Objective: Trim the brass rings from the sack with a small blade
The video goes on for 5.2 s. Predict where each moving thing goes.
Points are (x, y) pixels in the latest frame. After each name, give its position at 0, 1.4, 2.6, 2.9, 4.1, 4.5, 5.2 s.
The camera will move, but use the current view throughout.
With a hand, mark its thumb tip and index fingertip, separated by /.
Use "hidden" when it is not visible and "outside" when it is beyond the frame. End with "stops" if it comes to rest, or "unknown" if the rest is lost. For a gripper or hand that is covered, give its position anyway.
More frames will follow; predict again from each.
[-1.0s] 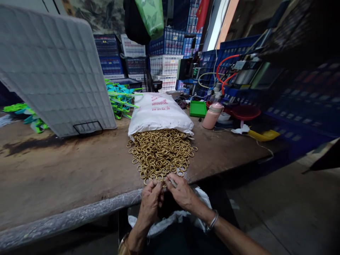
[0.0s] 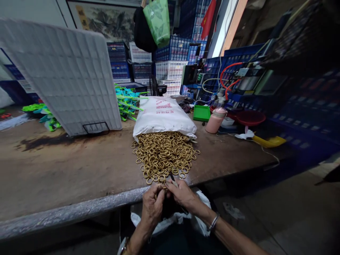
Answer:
small cutter with white-wrapped handle: (174, 181) (175, 189) (184, 174) (183, 177) (176, 184) (174, 189) (168, 180)
bunch of brass rings: (164, 187) (170, 184) (171, 205) hidden hidden hidden hidden
bunch of brass rings: hidden hidden hidden hidden (170, 189) (168, 184) (153, 183)
left hand: (165, 189)/(168, 194) (173, 182)/(171, 191) (168, 201)/(166, 206) (172, 200)/(170, 209) (169, 186)/(170, 196) (170, 184)/(169, 191) (153, 179)/(153, 183)
right hand: (167, 183)/(169, 191) (183, 194)/(175, 191) (187, 176)/(186, 174) (186, 178)/(184, 177) (170, 184)/(171, 191) (175, 191)/(172, 191) (170, 182)/(167, 179)

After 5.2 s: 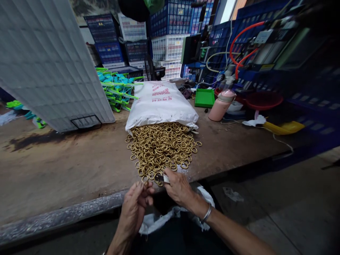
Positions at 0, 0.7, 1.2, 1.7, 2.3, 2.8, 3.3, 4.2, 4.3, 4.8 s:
small cutter with white-wrapped handle: (165, 178) (164, 175) (168, 176) (169, 176) (171, 172) (167, 173) (163, 178) (170, 169) (170, 168) (155, 171)
bunch of brass rings: (146, 187) (143, 196) (157, 177) (159, 178) hidden hidden (156, 180) (147, 188) (144, 196) (137, 196)
left hand: (144, 183)/(146, 185) (145, 182)/(147, 188) (158, 175)/(158, 170) (160, 178)/(161, 177) (154, 175)/(155, 177) (157, 177)/(159, 187) (158, 179)/(157, 188) (147, 181)/(148, 187) (145, 181)/(146, 186) (138, 182)/(141, 185)
right hand: (167, 181)/(164, 177) (166, 177)/(164, 176) (165, 178)/(162, 177) (163, 179)/(160, 179) (166, 172)/(162, 171) (161, 171)/(163, 179) (169, 183)/(163, 182) (174, 173)/(168, 172) (174, 171)/(169, 171) (163, 172)/(158, 170)

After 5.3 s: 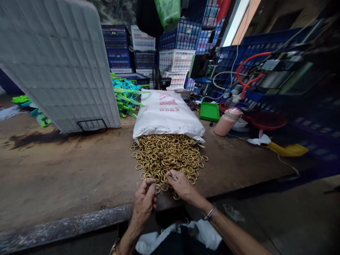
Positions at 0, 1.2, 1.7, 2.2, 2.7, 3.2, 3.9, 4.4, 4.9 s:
small cutter with white-wrapped handle: (173, 176) (176, 180) (182, 173) (203, 161) (172, 184) (173, 181) (169, 187) (199, 177) (192, 181)
bunch of brass rings: (154, 194) (167, 190) (168, 193) (163, 202) (167, 187) (164, 187) (162, 187) (159, 202) (160, 204)
left hand: (155, 183)/(155, 181) (168, 186)/(167, 196) (169, 187)/(168, 197) (168, 187)/(169, 185) (169, 184)/(168, 187) (166, 188)/(168, 193) (164, 186)/(163, 196) (163, 184)/(165, 192) (165, 189)/(164, 190)
right hand: (167, 177)/(167, 182) (170, 180)/(171, 189) (188, 177)/(183, 175) (203, 163)/(203, 162) (172, 186)/(167, 185) (165, 181)/(169, 188) (173, 193)/(167, 194) (196, 177)/(195, 179) (194, 184)/(193, 181)

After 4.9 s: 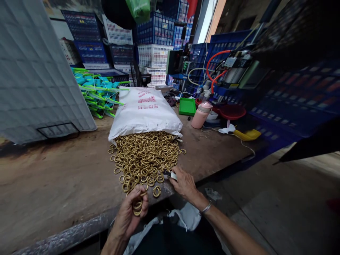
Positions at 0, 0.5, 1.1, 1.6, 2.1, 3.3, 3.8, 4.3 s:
small cutter with white-wrapped handle: (172, 175) (162, 184) (160, 188) (158, 193) (159, 194) (142, 191) (148, 187) (150, 194)
bunch of brass rings: (138, 206) (139, 214) (144, 209) (149, 209) (149, 211) (129, 236) (128, 223) (138, 205)
pair of brass rings: (157, 191) (154, 194) (150, 200) (150, 201) (150, 205) hidden hidden hidden
left hand: (142, 190)/(142, 190) (142, 196)/(145, 198) (147, 199)/(148, 199) (149, 201)/(149, 211) (149, 206)/(149, 214) (133, 212)/(135, 210) (133, 202)/(133, 201) (139, 197)/(140, 201)
right hand: (173, 178)/(172, 175) (156, 190)/(156, 191) (152, 190)/(153, 199) (149, 199)/(153, 206) (152, 201)/(152, 210) (149, 192)/(145, 188) (148, 190)/(147, 192) (143, 199)/(146, 203)

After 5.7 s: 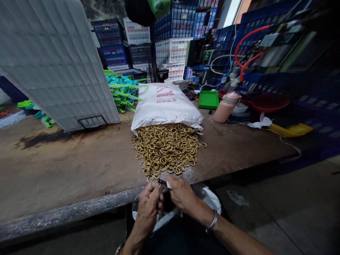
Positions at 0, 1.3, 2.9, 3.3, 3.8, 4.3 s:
small cutter with white-wrapped handle: (166, 183) (188, 170) (171, 177) (176, 170) (176, 166) (172, 171)
bunch of brass rings: (160, 188) (163, 210) hidden hidden hidden hidden
left hand: (160, 186)/(160, 194) (166, 199)/(167, 210) (165, 172)/(164, 179) (160, 172)/(162, 176) (168, 171)/(168, 177) (164, 176)/(168, 176)
right hand: (175, 189)/(168, 186) (189, 172)/(185, 170) (164, 177)/(165, 179) (169, 169)/(172, 175) (168, 167)/(168, 175) (164, 170)/(166, 176)

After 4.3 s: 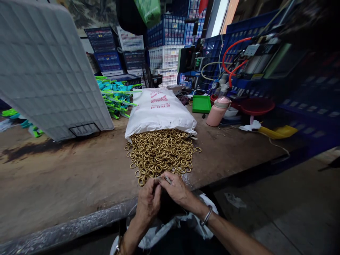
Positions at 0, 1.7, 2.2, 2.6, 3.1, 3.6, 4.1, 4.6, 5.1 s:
small cutter with white-wrapped handle: (167, 180) (164, 178) (164, 180) (162, 187) (163, 181) (165, 177) (165, 181) stops
small cluster of brass rings: (158, 181) (154, 185) (153, 185) (153, 185) (154, 184) (155, 185) (154, 187) stops
left hand: (159, 186)/(163, 186) (151, 186)/(151, 189) (147, 185)/(151, 189) (151, 186)/(152, 187) (152, 185)/(152, 188) (155, 187)/(154, 189) (155, 187)/(153, 188) (152, 187)/(153, 183) (153, 187)/(154, 191)
right hand: (159, 179)/(161, 186) (158, 180)/(156, 186) (156, 184)/(159, 192) (154, 187)/(159, 195) (156, 181)/(159, 194) (158, 179)/(161, 191) (156, 180)/(157, 189) (155, 182)/(157, 185) (155, 182)/(155, 186)

